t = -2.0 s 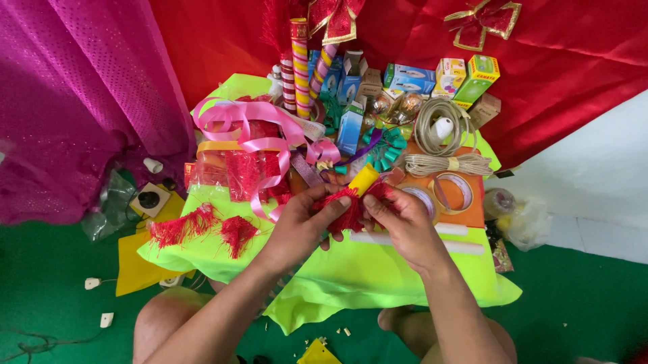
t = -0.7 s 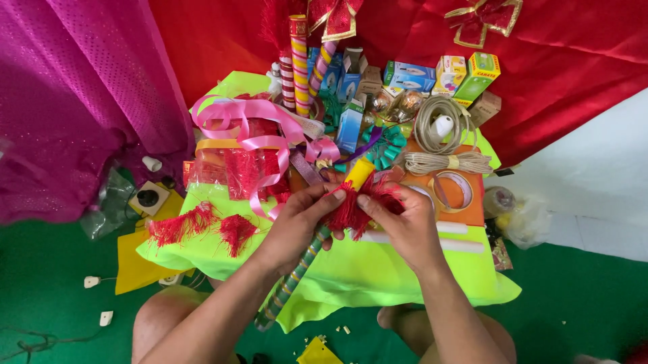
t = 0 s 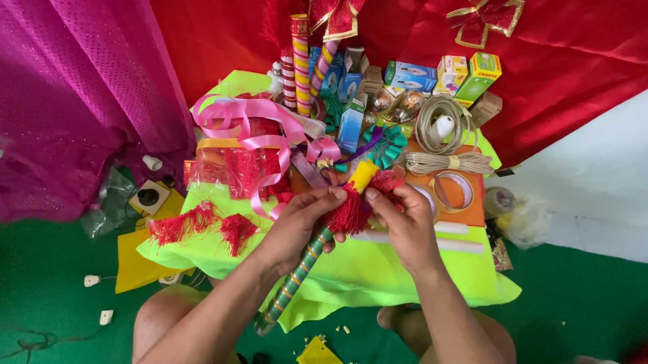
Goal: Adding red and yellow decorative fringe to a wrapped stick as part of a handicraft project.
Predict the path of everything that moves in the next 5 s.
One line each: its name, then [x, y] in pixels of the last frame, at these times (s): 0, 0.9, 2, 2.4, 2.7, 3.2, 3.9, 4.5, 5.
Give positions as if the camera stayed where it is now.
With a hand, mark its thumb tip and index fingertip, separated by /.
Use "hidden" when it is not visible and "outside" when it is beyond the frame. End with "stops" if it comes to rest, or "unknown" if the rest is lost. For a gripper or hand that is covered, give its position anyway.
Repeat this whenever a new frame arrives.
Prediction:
green striped stick with yellow tip: [316, 247] [317, 247] [316, 243] [316, 243] [317, 239] [316, 230] [306, 228] [323, 254] [326, 251]
long red fringe trim: [353, 209] [354, 210] [353, 209] [354, 209] [353, 208] [351, 208] [350, 207] [361, 220] [363, 212]
left hand: [342, 195]/[350, 201] [345, 196]/[352, 202] [345, 200]/[349, 197] [345, 201]/[347, 195] [348, 202]/[346, 193] [347, 210]/[341, 194] [352, 213]/[347, 188] [351, 214]/[367, 196] [358, 237]/[362, 194]
right hand: [370, 194]/[372, 202] [366, 195]/[369, 203] [372, 191]/[369, 200] [371, 192]/[368, 199] [372, 192]/[367, 197] [367, 203]/[363, 211] [365, 200]/[366, 211] [369, 210]/[376, 216] [381, 207]/[385, 211]

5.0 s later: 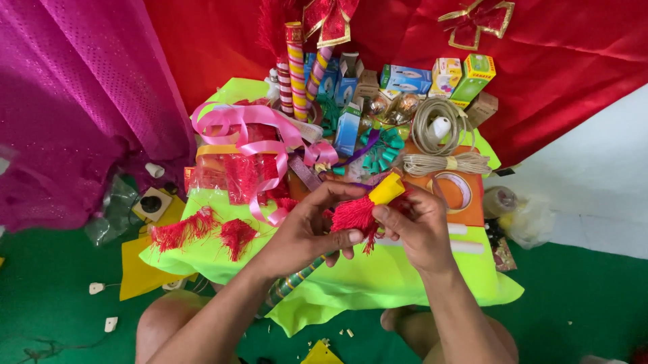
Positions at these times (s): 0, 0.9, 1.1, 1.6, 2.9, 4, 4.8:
green striped stick with yellow tip: [324, 253] [319, 236] [317, 235] [317, 234] [308, 242] [311, 231] [325, 251]
long red fringe trim: [359, 214] [354, 209] [353, 206] [352, 207] [347, 201] [352, 209] [362, 213]
left hand: [355, 238]/[359, 196] [346, 221]/[351, 186] [345, 221]/[349, 188] [346, 216]/[349, 182] [338, 206]/[340, 182] [353, 221]/[355, 188] [355, 238]/[363, 192]
right hand: [378, 209]/[382, 213] [379, 204]/[371, 215] [374, 203]/[368, 216] [372, 201]/[364, 211] [367, 200]/[362, 205] [365, 199]/[363, 206] [382, 209]/[380, 208]

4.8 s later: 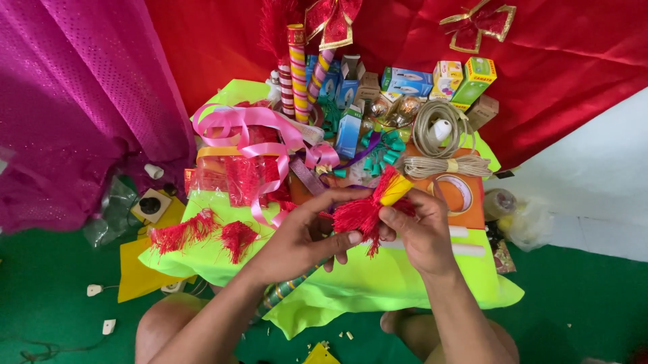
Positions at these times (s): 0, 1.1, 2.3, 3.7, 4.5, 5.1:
green striped stick with yellow tip: [326, 253] [301, 231] [245, 199] [256, 213] [245, 206] [247, 212]
long red fringe trim: [362, 214] [326, 191] [275, 166] [280, 176] [267, 172] [272, 172]
left hand: [356, 239]/[364, 193] [313, 205]/[318, 156] [260, 166]/[250, 126] [274, 173]/[266, 143] [256, 163]/[246, 136] [262, 165]/[253, 140]
right hand: [382, 211]/[380, 210] [325, 240]/[330, 220] [315, 190]/[306, 179] [307, 205]/[304, 191] [302, 200]/[298, 183] [291, 202]/[291, 187]

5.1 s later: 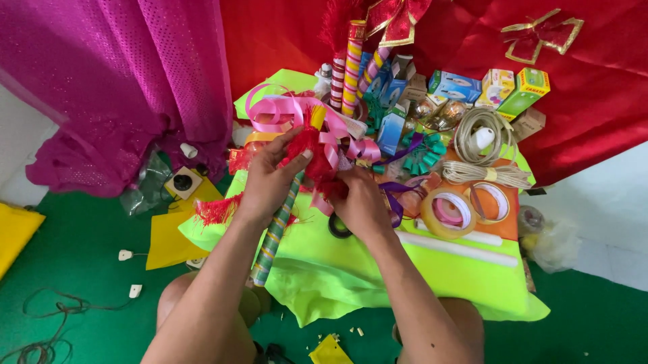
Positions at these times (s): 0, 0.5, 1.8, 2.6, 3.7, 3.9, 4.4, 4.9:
long red fringe trim: [315, 163] [314, 165] [324, 165] [321, 164] [315, 153] [325, 150] [318, 159] [326, 167]
left hand: [309, 155]/[301, 129] [312, 160]/[304, 135] [312, 162]/[302, 136] [312, 160]/[305, 131] [305, 164]/[308, 123] [303, 163]/[305, 121] [306, 157]/[301, 125] [318, 165]/[312, 136]
right hand: [328, 195]/[330, 180] [335, 194]/[334, 180] [376, 154]/[376, 140] [390, 154]/[391, 147] [356, 187]/[352, 175] [393, 161]/[388, 149] [418, 155]/[398, 146] [353, 186]/[362, 190]

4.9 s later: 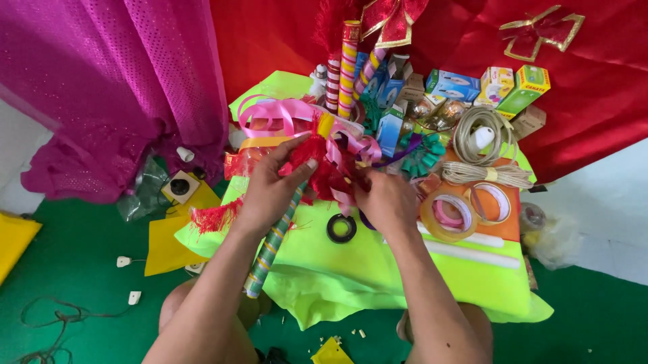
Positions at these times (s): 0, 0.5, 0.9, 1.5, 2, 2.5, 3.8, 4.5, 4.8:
green striped stick with yellow tip: [289, 209] [296, 224] [288, 219] [294, 221] [294, 221] [293, 220] [288, 217] stops
pink satin ribbon: [289, 114] [289, 114] [289, 114] [289, 114] [289, 114] [289, 114] [282, 126] [277, 123] [282, 121]
left hand: [314, 166]/[307, 136] [326, 178]/[321, 149] [315, 172]/[308, 142] [319, 175]/[312, 144] [322, 175]/[315, 147] [320, 175]/[313, 147] [315, 175]/[309, 146] stops
right hand: [350, 185]/[360, 189] [351, 171]/[353, 176] [353, 164]/[351, 169] [366, 152]/[359, 157] [368, 168]/[372, 175] [344, 168]/[349, 164] [327, 159]/[327, 158] [339, 142]/[337, 144] [339, 138]/[336, 140]

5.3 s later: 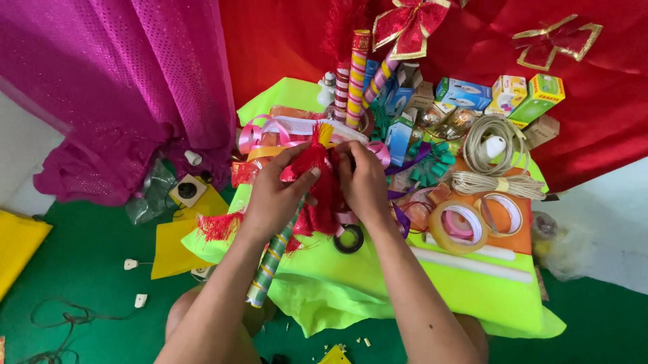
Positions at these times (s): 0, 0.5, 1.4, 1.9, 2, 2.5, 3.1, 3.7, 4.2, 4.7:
green striped stick with yellow tip: [290, 219] [284, 215] [280, 219] [279, 218] [279, 218] [278, 213] [311, 213] [314, 195] [311, 199] [309, 197]
long red fringe trim: [318, 174] [308, 172] [307, 170] [304, 170] [304, 170] [305, 161] [332, 161] [327, 148] [322, 146] [318, 143]
left hand: [316, 173]/[309, 144] [307, 168]/[300, 143] [302, 169]/[293, 143] [302, 169]/[293, 142] [301, 170]/[292, 143] [300, 166]/[292, 137] [335, 173]/[331, 138] [334, 152]/[327, 122] [329, 151]/[320, 123] [322, 149]/[312, 122]
right hand: [341, 156]/[336, 154] [329, 154]/[332, 152] [325, 131]/[330, 135] [329, 131]/[335, 135] [331, 130]/[338, 134] [324, 136]/[335, 131] [346, 139]/[348, 134] [341, 135]/[345, 131] [341, 126]/[348, 127] [343, 114]/[354, 118]

